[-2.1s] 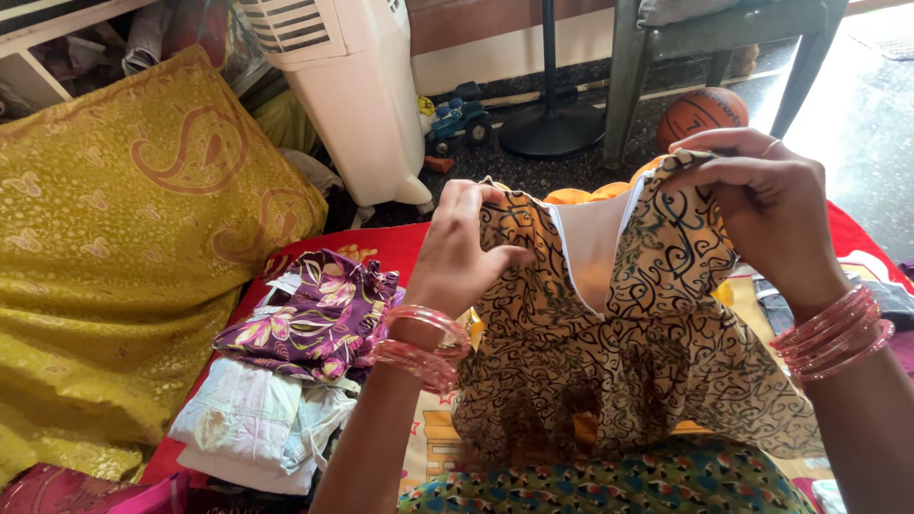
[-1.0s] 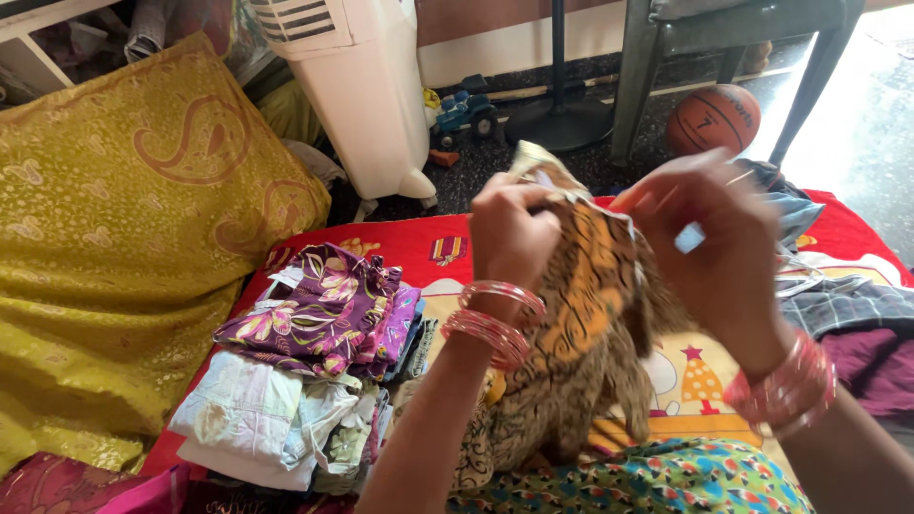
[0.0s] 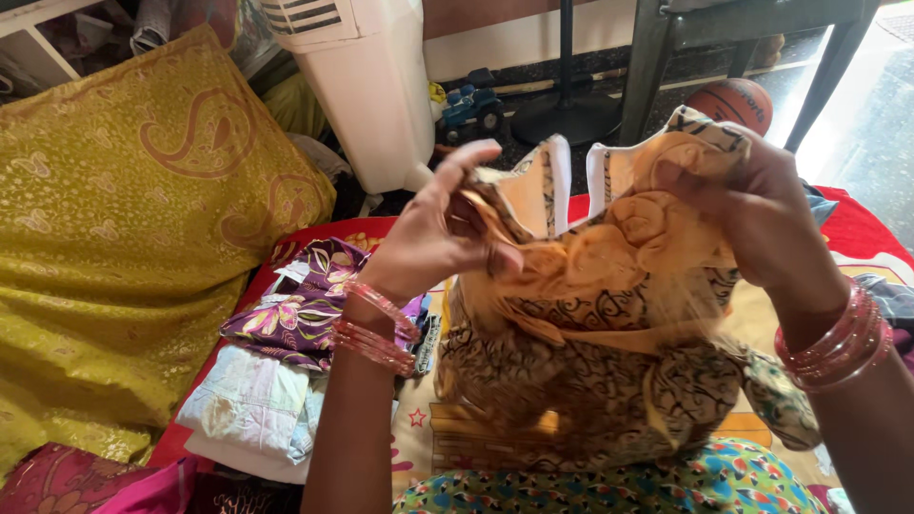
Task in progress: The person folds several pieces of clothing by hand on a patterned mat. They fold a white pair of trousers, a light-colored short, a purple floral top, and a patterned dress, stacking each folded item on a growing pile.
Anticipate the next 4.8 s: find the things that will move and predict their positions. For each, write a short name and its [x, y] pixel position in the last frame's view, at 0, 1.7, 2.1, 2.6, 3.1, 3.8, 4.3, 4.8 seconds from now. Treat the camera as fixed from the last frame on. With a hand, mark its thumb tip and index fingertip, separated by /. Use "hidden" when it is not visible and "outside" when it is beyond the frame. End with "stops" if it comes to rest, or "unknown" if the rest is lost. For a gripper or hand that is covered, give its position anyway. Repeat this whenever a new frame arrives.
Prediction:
beige patterned dress: [600, 321] [551, 185] [547, 307] [551, 332] [552, 321] [554, 316] [553, 308] [538, 314]
left hand: [518, 264]/[485, 146] [479, 245]/[490, 244] [517, 411]/[519, 414] [530, 421]/[541, 404] [549, 270]/[544, 261] [545, 222]/[541, 222] [543, 207]/[533, 189] [460, 300]/[435, 299]
right hand: [673, 176]/[666, 168] [660, 243]/[646, 228] [633, 402]/[633, 397] [614, 405]/[614, 404] [610, 294]/[617, 281] [596, 299]/[604, 286] [597, 297]/[604, 285] [544, 306]/[543, 276]

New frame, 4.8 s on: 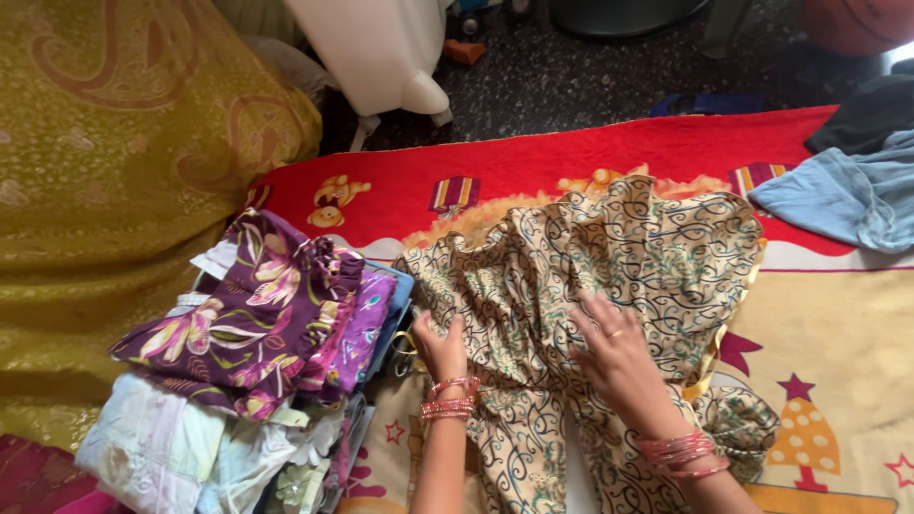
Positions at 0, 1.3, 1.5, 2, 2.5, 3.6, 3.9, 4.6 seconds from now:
beige patterned dress: [564, 350] [601, 342] [597, 351] [597, 357] [597, 360] [582, 361] stops
left hand: [459, 315]/[429, 311] [582, 335]/[573, 316] [560, 309]/[560, 302] [567, 316]/[554, 279] [566, 316]/[553, 281] [570, 314]/[554, 282] [563, 315]/[560, 281] [547, 303]/[530, 278]
right hand: [571, 352]/[571, 306] [565, 384]/[559, 353] [550, 387]/[558, 352] [602, 331]/[601, 317] [668, 301]/[690, 289] [612, 316]/[615, 278] [577, 345]/[564, 307] [606, 309]/[627, 277]

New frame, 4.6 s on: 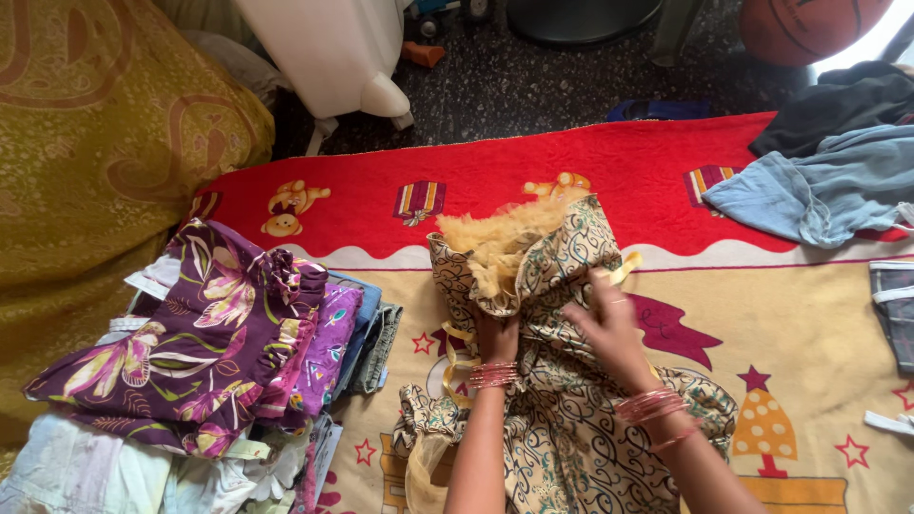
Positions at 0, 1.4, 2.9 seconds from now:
beige patterned dress: [550, 357] [548, 380] [548, 363]
left hand: [519, 305]/[501, 281] [483, 375]/[467, 329] [544, 292]/[529, 263]
right hand: [576, 309]/[595, 277] [525, 374]/[522, 332] [533, 369]/[530, 335]

